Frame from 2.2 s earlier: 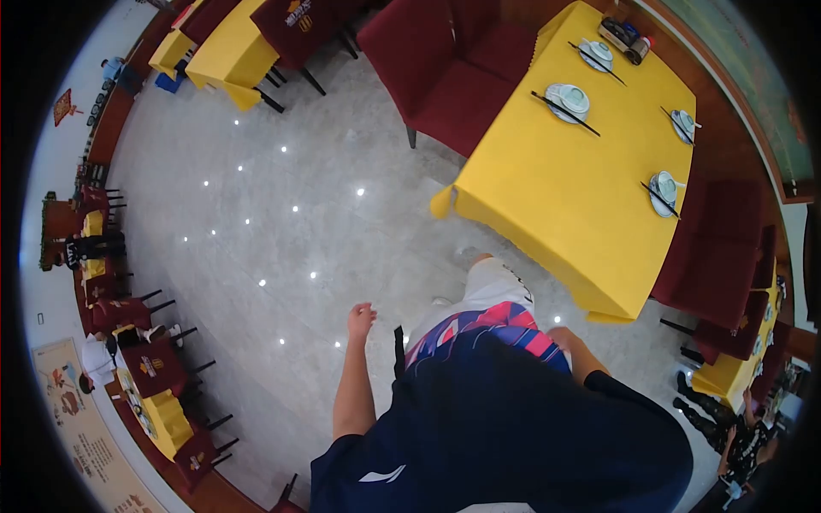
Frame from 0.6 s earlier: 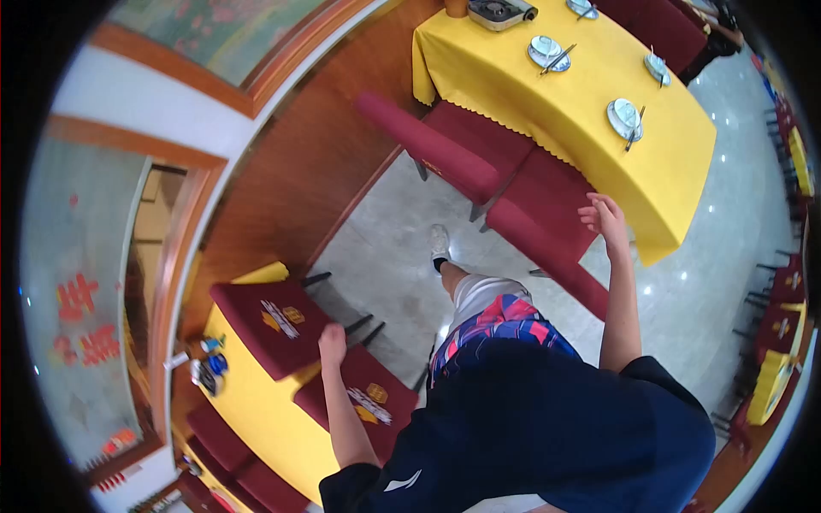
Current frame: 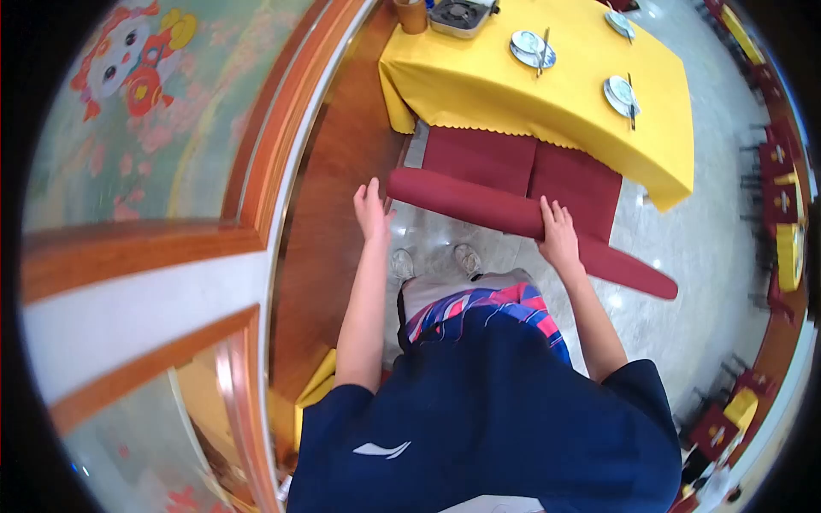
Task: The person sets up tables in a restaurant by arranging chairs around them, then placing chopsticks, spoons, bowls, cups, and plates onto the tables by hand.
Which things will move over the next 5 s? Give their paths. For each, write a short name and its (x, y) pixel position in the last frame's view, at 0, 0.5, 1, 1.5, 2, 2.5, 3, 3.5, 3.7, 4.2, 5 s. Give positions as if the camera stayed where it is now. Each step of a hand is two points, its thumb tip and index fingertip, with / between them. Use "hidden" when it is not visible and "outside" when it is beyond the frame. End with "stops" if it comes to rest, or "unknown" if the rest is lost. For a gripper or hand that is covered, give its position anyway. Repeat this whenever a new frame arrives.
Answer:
dark red covered chair: (468, 186) (482, 190) (489, 197) (480, 192) (475, 183) (499, 139) (501, 107) (511, 105) stops
dark red covered chair: (590, 224) (590, 224) (590, 224) (590, 224) (590, 224) (590, 224) (590, 224) (590, 224) (590, 224) (595, 238) (617, 178)
left hand: (373, 181)/(368, 185) (393, 152)/(397, 151) (422, 152)/(430, 149) (420, 143)/(427, 145) (413, 129)/(420, 131) (441, 96)/(448, 96) (441, 61)/(447, 64) (475, 149)/(462, 147) (564, 203)/(540, 217) (603, 237)/(595, 229) (615, 129)/(605, 126)
right hand: (544, 238)/(544, 197) (540, 217)/(539, 187) (564, 205)/(559, 183) (565, 192)/(564, 176) (548, 200)/(548, 176) (578, 149)/(576, 125) (575, 131)/(585, 106) (573, 319)/(575, 315) (659, 322)/(656, 325) (679, 276)/(678, 274) (694, 186)/(691, 189)

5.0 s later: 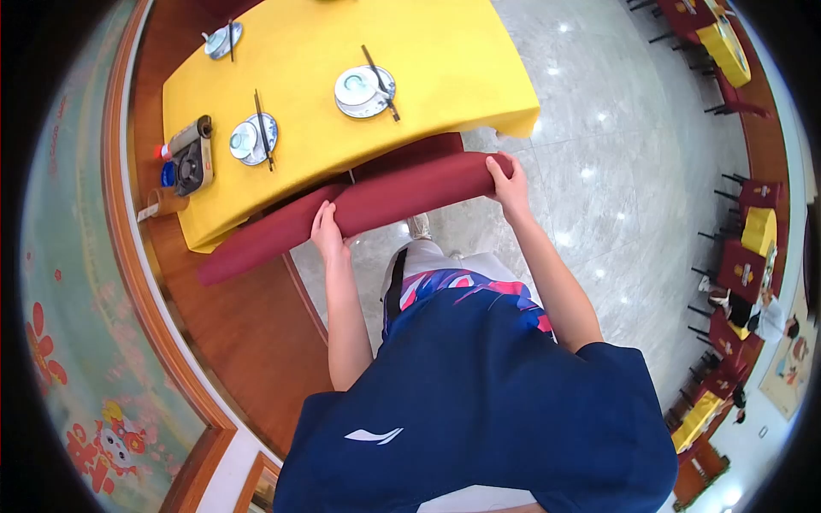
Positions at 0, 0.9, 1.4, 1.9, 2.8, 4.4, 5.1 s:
dark red covered chair: (417, 186) (412, 179) (410, 166) (408, 159) stops
left hand: (331, 206)/(328, 201) (349, 169)/(316, 198) (459, 140)/(427, 165) (483, 143)/(462, 160) (516, 26)/(513, 31) outside outside
right hand: (489, 160)/(498, 154) (438, 110)/(442, 115) (506, 101)/(506, 103) (648, 122)/(649, 123) outside outside outside

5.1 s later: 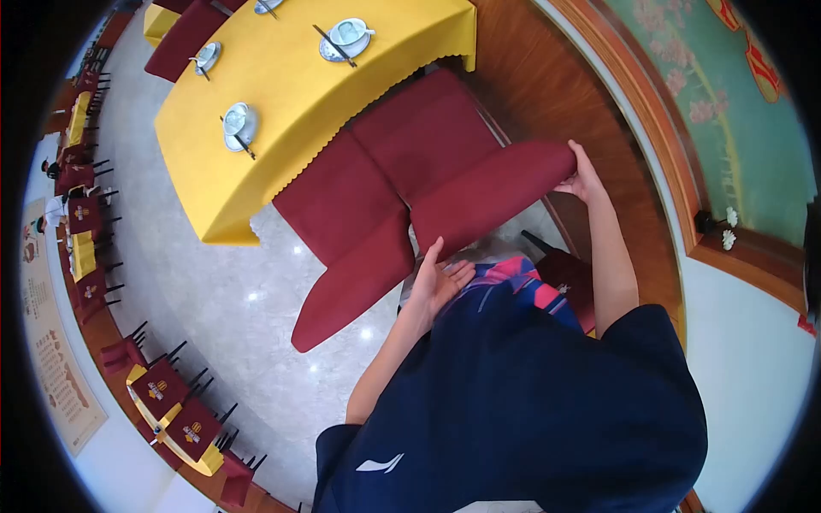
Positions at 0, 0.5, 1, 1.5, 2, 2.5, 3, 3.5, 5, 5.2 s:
dark red covered chair: (462, 173) (473, 152) (460, 145) (467, 150) (468, 137) (425, 113) (394, 100) stops
dark red covered chair: (349, 244) (349, 244) (349, 244) (349, 244) (349, 244) (349, 244) (349, 244) (343, 245) (279, 196) (289, 200)
left hand: (438, 241)/(454, 251) (434, 219)/(451, 232) (414, 196)/(419, 202) (433, 203)/(424, 206) (440, 177)/(434, 183) (365, 137)/(366, 157) (313, 300)/(290, 294) (278, 333)/(281, 325) (212, 243)/(219, 236) (214, 245)/(220, 237)
right hand: (571, 143)/(559, 154) (552, 121)/(550, 116) (534, 108)/(526, 103) (542, 105)/(533, 102) (535, 77)/(528, 77) (478, 54)/(475, 56) (403, 195)/(411, 202) (362, 241)/(368, 227) (280, 146)/(299, 134) (307, 152)/(320, 156)

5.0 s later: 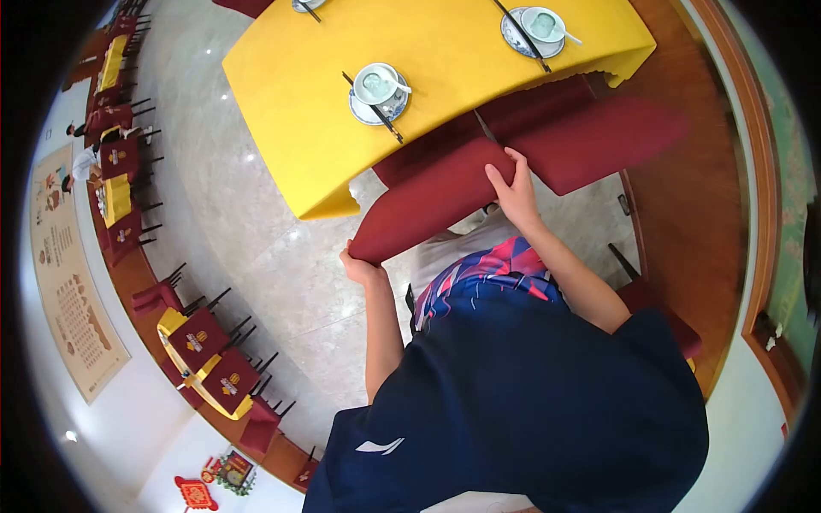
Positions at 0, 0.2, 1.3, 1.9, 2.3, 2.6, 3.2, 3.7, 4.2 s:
dark red covered chair: (430, 195) (433, 196) (425, 192) (411, 192) stops
black chopsticks: (523, 35) (523, 35) (522, 33) (486, 37) (255, 290) (253, 293) (194, 246) (185, 179) (165, 142)
black chopsticks: (372, 106) (372, 106) (372, 106) (372, 106) (372, 106) (372, 106) (330, 115) (174, 189) hidden
left hand: (345, 248)/(352, 238) (344, 247)/(349, 235) (338, 241)/(337, 231) (330, 242)/(327, 235) (242, 287)/(247, 271) (243, 287)/(249, 299) (194, 238)/(201, 238) (179, 183)/(179, 194) (154, 139)/(154, 151)
right hand: (495, 170)/(510, 155) (527, 189)/(523, 185) (543, 74)/(562, 73) (491, 68)/(507, 74) (277, 306)/(285, 296) (319, 183)/(336, 174) (337, 152)/(351, 157) (185, 216)/(194, 217) (202, 102)/(203, 108)

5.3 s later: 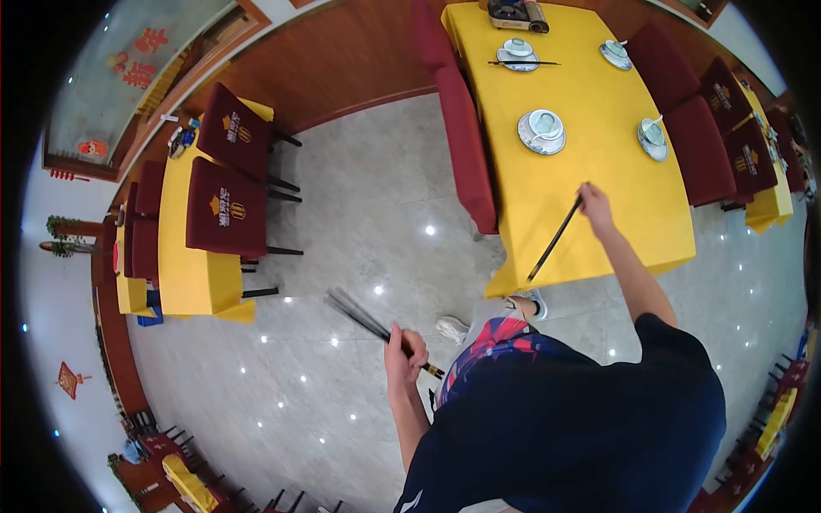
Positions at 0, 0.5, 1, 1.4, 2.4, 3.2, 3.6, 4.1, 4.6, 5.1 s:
black chopsticks: (382, 333) (348, 237) (315, 133) (321, 68) outside (390, 47) (338, 195) (328, 408) (376, 508) outside
black chopsticks: (555, 239) (365, 215) hidden hidden hidden hidden hidden hidden hidden hidden
black chopsticks: (525, 63) (525, 63) (525, 63) (525, 63) (517, 71) (408, 62) hidden hidden hidden hidden
left hand: (394, 323)/(415, 345) (373, 240)/(363, 262) (331, 138)/(319, 150) (331, 71)/(317, 79) outside (380, 54)/(367, 51) (324, 205)/(326, 183) (312, 389)/(321, 377) (373, 501)/(381, 496) outside
right hand: (581, 182)/(577, 191) (362, 175)/(355, 182) (302, 103)/(300, 119) (348, 38)/(349, 47) (497, 63)/(490, 65) (347, 55)/(342, 56) (311, 219)/(329, 224) (341, 452)/(334, 443) outside outside

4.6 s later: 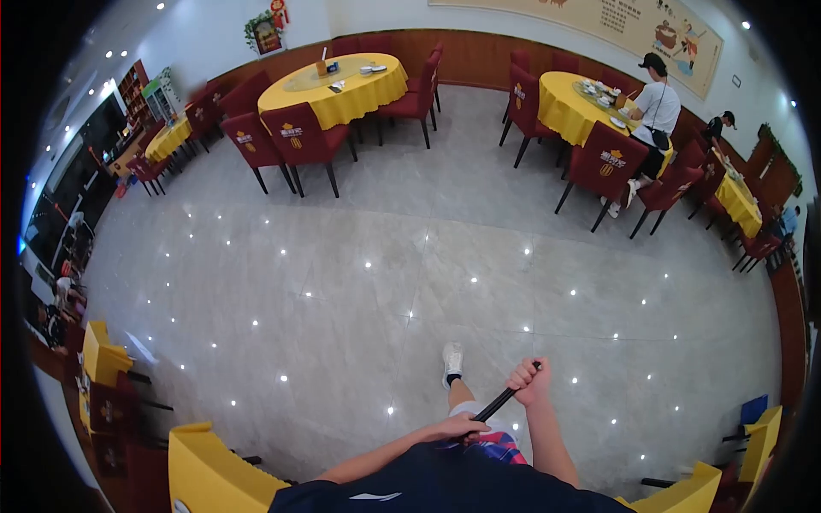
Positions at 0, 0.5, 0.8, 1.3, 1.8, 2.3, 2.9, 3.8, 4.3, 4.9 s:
black chopsticks: (495, 404) (400, 190) (350, 130) (391, 83) (336, 78) (323, 93) (327, 90) (328, 90) hidden hidden
left hand: (491, 425)/(476, 431) (382, 221)/(393, 216) (342, 156)/(348, 153) (386, 88)/(383, 92) (339, 74)/(339, 78) (325, 91)/(323, 94) (327, 89)/(324, 90) (327, 89)/(324, 91) (326, 94)/(326, 96) (407, 157)/(405, 155)
right hand: (535, 354)/(534, 372) (401, 139)/(408, 152) (349, 94)/(354, 102) (404, 71)/(404, 75) (353, 63)/(348, 71) (408, 81)/(408, 88) (389, 83)/(389, 90) (389, 72)/(389, 75) (372, 88)/(374, 89) (313, 170)/(313, 175)

